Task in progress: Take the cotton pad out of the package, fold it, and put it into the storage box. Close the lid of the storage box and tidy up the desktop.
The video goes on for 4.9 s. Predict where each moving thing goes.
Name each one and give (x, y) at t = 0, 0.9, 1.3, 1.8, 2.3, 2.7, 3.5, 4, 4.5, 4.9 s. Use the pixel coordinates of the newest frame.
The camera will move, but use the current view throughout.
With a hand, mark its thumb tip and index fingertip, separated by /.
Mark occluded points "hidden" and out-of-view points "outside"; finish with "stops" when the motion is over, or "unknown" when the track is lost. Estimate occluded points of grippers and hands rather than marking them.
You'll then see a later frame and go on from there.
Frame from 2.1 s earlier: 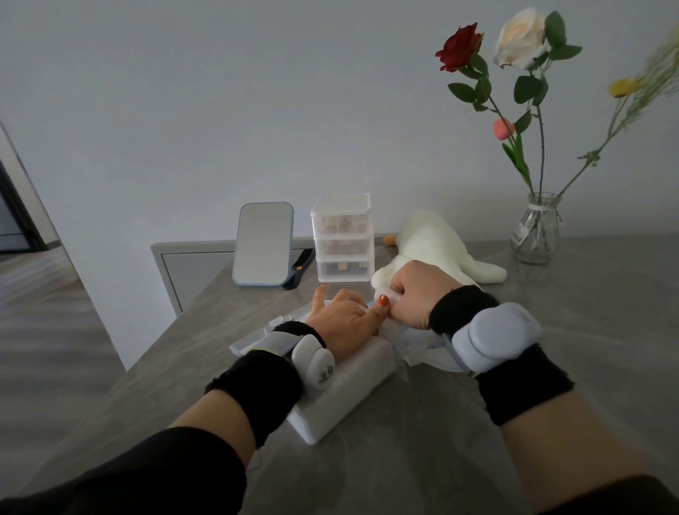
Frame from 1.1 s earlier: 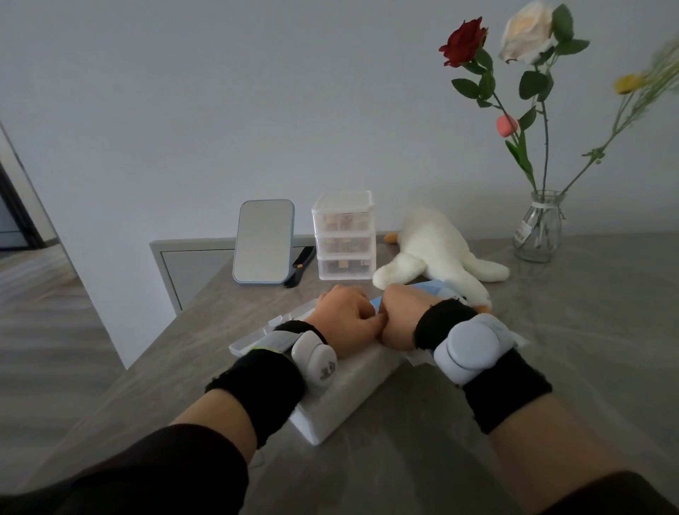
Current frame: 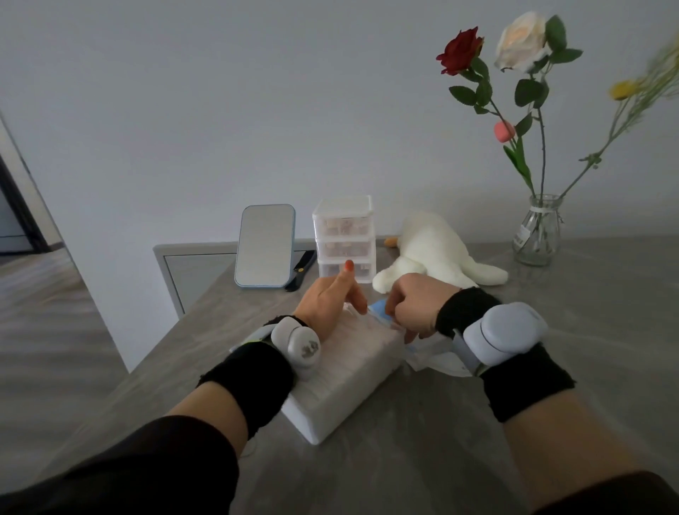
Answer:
clear plastic storage box with teal lid label: (342, 374) (328, 375) (329, 371) (331, 366) (329, 368) (326, 351) (331, 368) (327, 371) (326, 373) (322, 375)
left hand: (351, 260)/(366, 308) (239, 319)/(228, 372) (262, 332)/(258, 360) (267, 319)/(278, 340) (265, 320)/(275, 344) (265, 321)/(277, 344) (265, 319)/(275, 345) (263, 316)/(279, 317) (259, 316)/(268, 296) (264, 315)/(272, 299)
right hand: (390, 308)/(389, 315) (344, 313)/(361, 307) (350, 311)/(366, 308) (321, 328)/(347, 292) (312, 332)/(343, 291) (257, 387)/(272, 335) (331, 360)/(363, 310) (381, 284)/(382, 294) (378, 302)/(367, 328) (359, 328)/(353, 312)

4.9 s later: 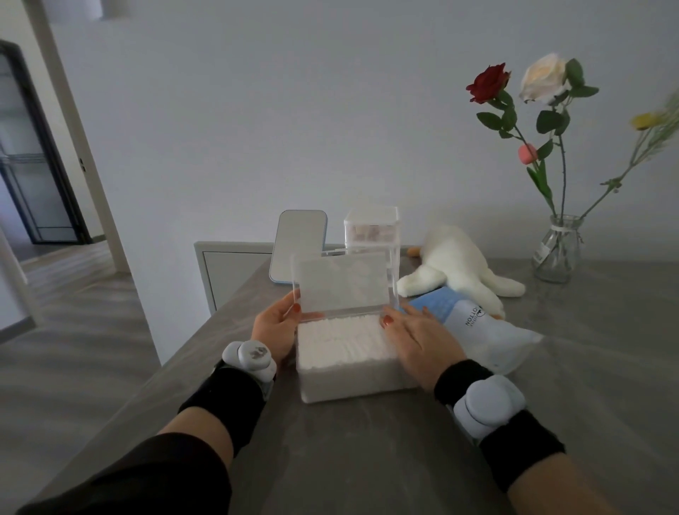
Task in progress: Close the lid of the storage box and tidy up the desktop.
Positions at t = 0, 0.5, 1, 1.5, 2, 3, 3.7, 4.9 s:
clear plastic storage box with teal lid label: (355, 350) (357, 351) (359, 354) (362, 356) (352, 350) (354, 341) (352, 340) (343, 307)
left hand: (301, 304)/(308, 291) (304, 313)/(314, 292) (278, 326)/(299, 308) (309, 334)/(323, 313) (309, 312)/(288, 296) (331, 356)/(331, 312) (331, 354)/(331, 311) (317, 314)/(320, 285)
right hand: (386, 318)/(380, 307) (420, 290)/(413, 295) (441, 280)/(420, 273) (436, 283)/(401, 292) (369, 362)/(370, 308) (374, 349)/(367, 303) (374, 348)/(367, 303) (357, 314)/(356, 291)

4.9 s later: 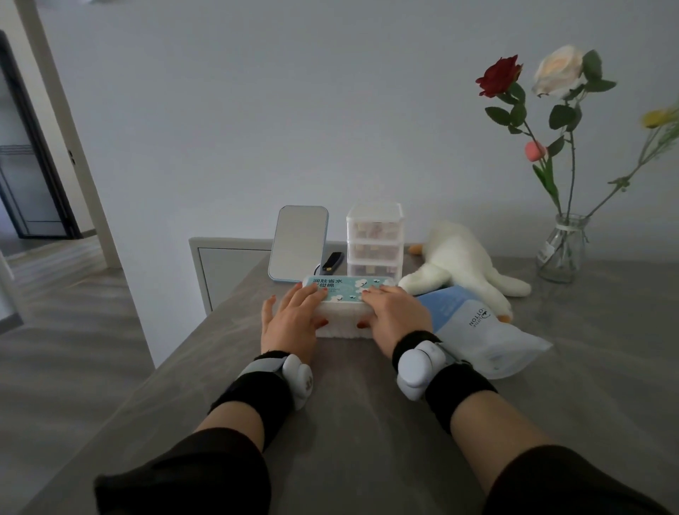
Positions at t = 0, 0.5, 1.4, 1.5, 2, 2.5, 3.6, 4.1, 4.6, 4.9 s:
blue and white cotton pad package: (477, 329) (477, 329) (468, 331) (465, 329) (449, 319) (449, 306) (450, 320) (447, 323) (442, 323) (438, 325)
left hand: (320, 313)/(322, 283) (317, 310)/(320, 275) (465, 381)/(454, 357) (458, 370)/(449, 361) (412, 345)/(409, 334) (494, 345)/(489, 342) (440, 348)/(428, 353) (408, 352)/(394, 354) (405, 359)/(393, 354) (389, 359)/(390, 361)
right hand: (362, 313)/(360, 290) (362, 314)/(362, 290) (543, 367)/(530, 332) (535, 366)/(526, 343) (516, 348)/(513, 340) (503, 342)/(502, 348) (522, 353)/(517, 353) (527, 360)/(522, 355) (503, 353)/(505, 341) (475, 366)/(478, 359)

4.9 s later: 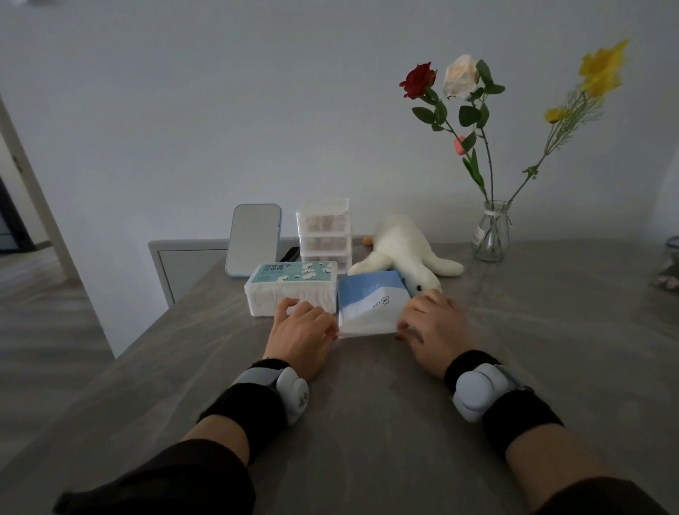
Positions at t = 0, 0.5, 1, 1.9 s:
left hand: (330, 337)/(330, 338) (332, 330)/(328, 338) (329, 335)/(326, 340) (283, 291)/(256, 274)
right hand: (402, 336)/(404, 329) (365, 320)/(366, 291) (347, 319)/(355, 286) (350, 314)/(374, 280)

